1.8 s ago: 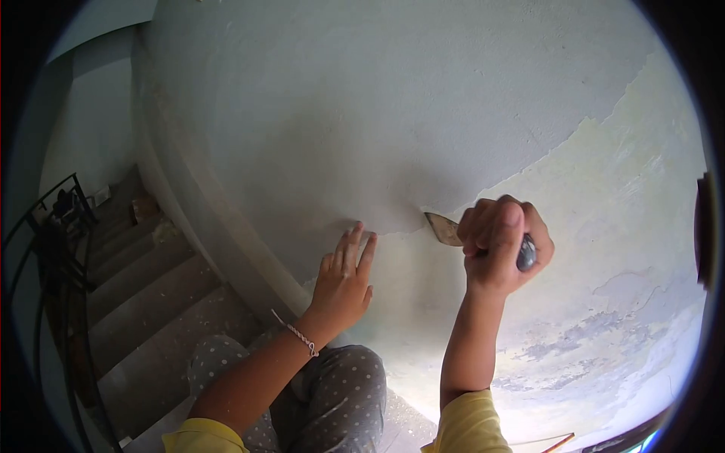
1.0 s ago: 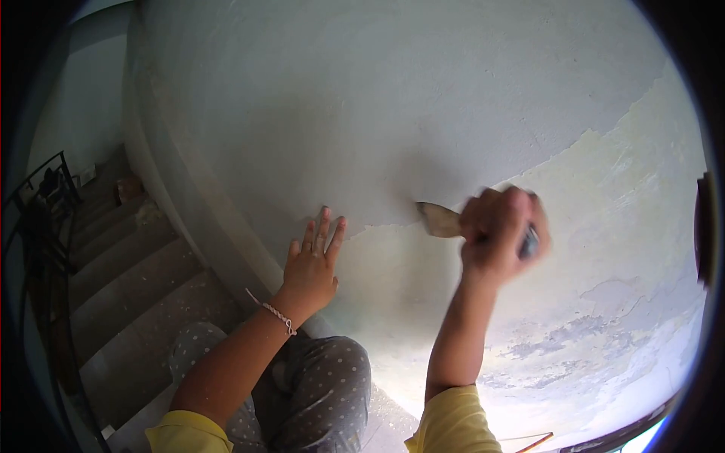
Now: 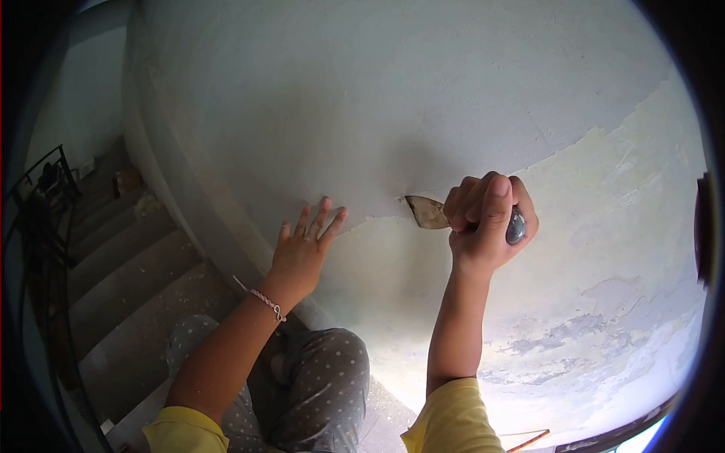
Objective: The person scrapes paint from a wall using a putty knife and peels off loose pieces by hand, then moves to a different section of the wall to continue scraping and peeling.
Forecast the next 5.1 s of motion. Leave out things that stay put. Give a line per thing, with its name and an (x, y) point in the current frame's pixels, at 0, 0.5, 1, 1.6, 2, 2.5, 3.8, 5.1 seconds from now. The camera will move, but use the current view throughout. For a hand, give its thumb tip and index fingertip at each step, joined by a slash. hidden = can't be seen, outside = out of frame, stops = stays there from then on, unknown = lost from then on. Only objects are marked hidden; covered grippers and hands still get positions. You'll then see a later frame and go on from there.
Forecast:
putty knife with dark handle: (447, 216) (445, 224) (450, 226) (454, 230) (435, 226) (424, 235) (432, 238) (390, 315)
left hand: (309, 251)/(341, 211) (305, 247)/(341, 209) (304, 249)/(341, 211) (303, 247)/(340, 211) (304, 247)/(343, 211) (299, 247)/(338, 210) (313, 225)/(304, 234) (370, 216)/(370, 212)
right hand: (503, 173)/(481, 216) (506, 186)/(483, 222) (512, 199)/(486, 233) (521, 210)/(492, 242) (487, 191)/(468, 226) (476, 215)/(446, 244) (497, 230)/(460, 254) (439, 293)/(423, 311)

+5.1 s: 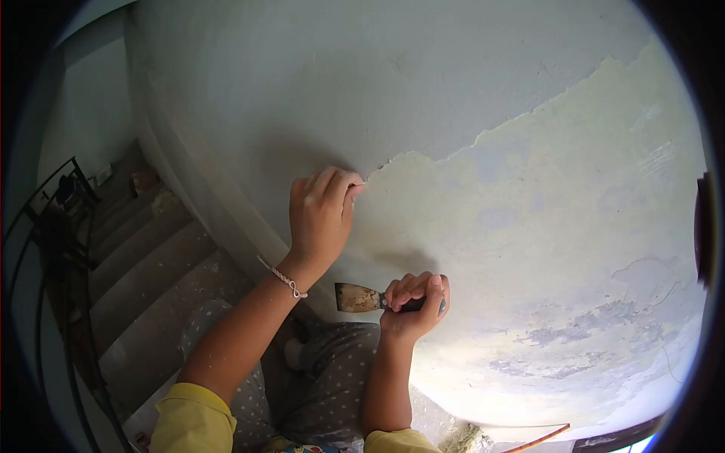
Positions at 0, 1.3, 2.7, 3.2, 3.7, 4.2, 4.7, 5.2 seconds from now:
putty knife with dark handle: (383, 300) (399, 300) (400, 302) (401, 301) (399, 301) (400, 301) (402, 302) (421, 289)
left hand: (357, 188)/(354, 184) (366, 187)/(361, 185) (350, 180)/(358, 181) (364, 183)/(359, 177) (366, 182)/(355, 163) (367, 184)/(356, 162) (335, 177)/(333, 153) (369, 184)/(358, 161)
right hand: (440, 274)/(422, 296) (440, 271)/(426, 289) (441, 272)/(427, 291) (443, 277)/(429, 294) (440, 276)/(427, 291) (441, 277)/(427, 292) (441, 277)/(429, 292) (490, 300)/(449, 297)

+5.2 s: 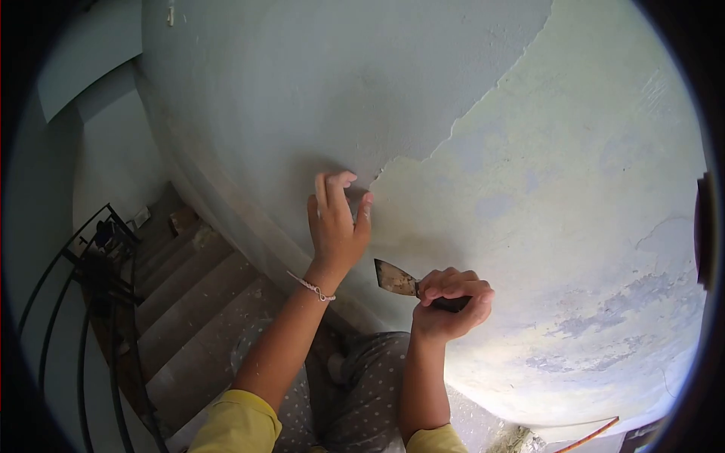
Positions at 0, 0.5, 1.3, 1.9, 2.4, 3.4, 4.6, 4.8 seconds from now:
putty knife with dark handle: (419, 289) (381, 217) (354, 215) (358, 218) (347, 213) (478, 268) (507, 275) (508, 278)
left hand: (367, 196)/(351, 176) (345, 205)/(339, 179) (349, 207)/(339, 185) (354, 206)/(342, 185) (350, 207)/(341, 185) (359, 200)/(350, 197) (417, 243)/(378, 182) (394, 218)/(348, 170)
right hand: (492, 293)/(450, 294) (462, 235)/(416, 221) (424, 227)/(393, 217) (418, 235)/(391, 218) (392, 203)/(378, 208) (581, 287)/(532, 273) (578, 300)/(545, 288) (580, 321)/(548, 306)

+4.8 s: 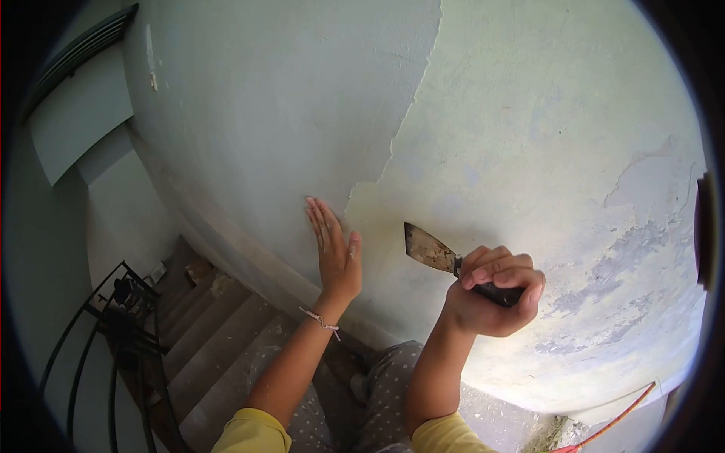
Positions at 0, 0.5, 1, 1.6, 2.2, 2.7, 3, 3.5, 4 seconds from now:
putty knife with dark handle: (458, 266) (444, 213) (435, 210) (443, 212) (447, 232) (409, 222) (445, 233) (432, 225) (478, 226)
left hand: (368, 236)/(324, 203) (379, 259)/(345, 214) (372, 262)/(345, 211) (355, 267)/(346, 214) (356, 269)/(346, 213) (356, 271)/(344, 214) (357, 272)/(343, 214) (350, 271)/(344, 213) (356, 270)/(343, 215)
right hand: (544, 293)/(504, 284) (511, 289)/(471, 257) (494, 296)/(465, 260) (513, 321)/(470, 261) (493, 339)/(464, 277) (447, 318)/(433, 268) (498, 310)/(467, 266) (492, 302)/(461, 265) (572, 307)/(528, 261)

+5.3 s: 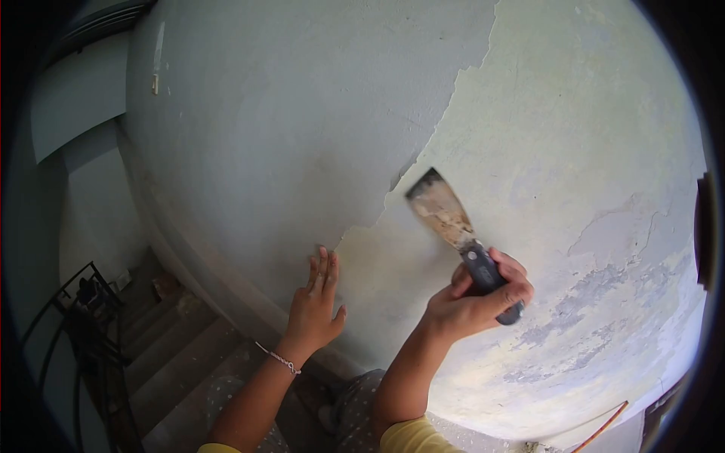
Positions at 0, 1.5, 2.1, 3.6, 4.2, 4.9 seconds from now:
putty knife with dark handle: (469, 248) (434, 233) (451, 253) (461, 270) (392, 244) (418, 272)
right hand: (524, 285)/(500, 264) (482, 265)/(468, 246) (501, 297)/(484, 274) (513, 295)/(488, 295) (430, 239)/(416, 246) (454, 283)/(442, 286)

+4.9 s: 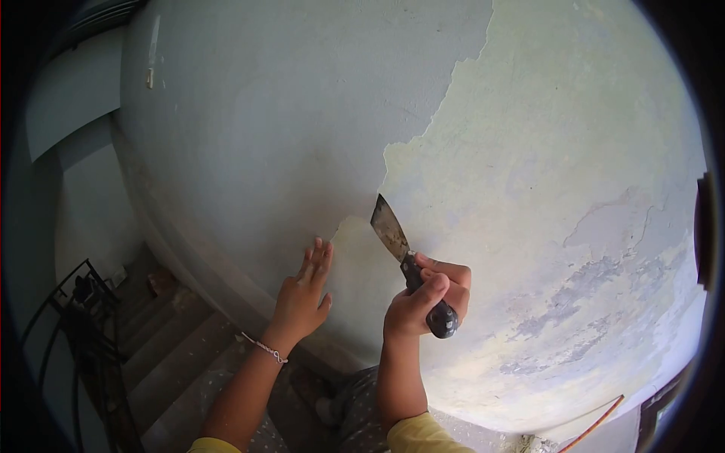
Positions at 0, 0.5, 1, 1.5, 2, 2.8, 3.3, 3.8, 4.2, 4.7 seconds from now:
putty knife with dark handle: (408, 260) (430, 272) (421, 261) (420, 254) (441, 266) (460, 268) (450, 267) (423, 241) (423, 249) (403, 258)
right hand: (445, 272)/(433, 275) (474, 300)/(457, 295) (461, 286)/(448, 286) (460, 268)/(445, 270) (481, 287)/(463, 284) (496, 281)/(474, 274) (477, 299)/(462, 287) (451, 249)/(442, 248) (461, 257)/(452, 260) (428, 259)/(418, 261)

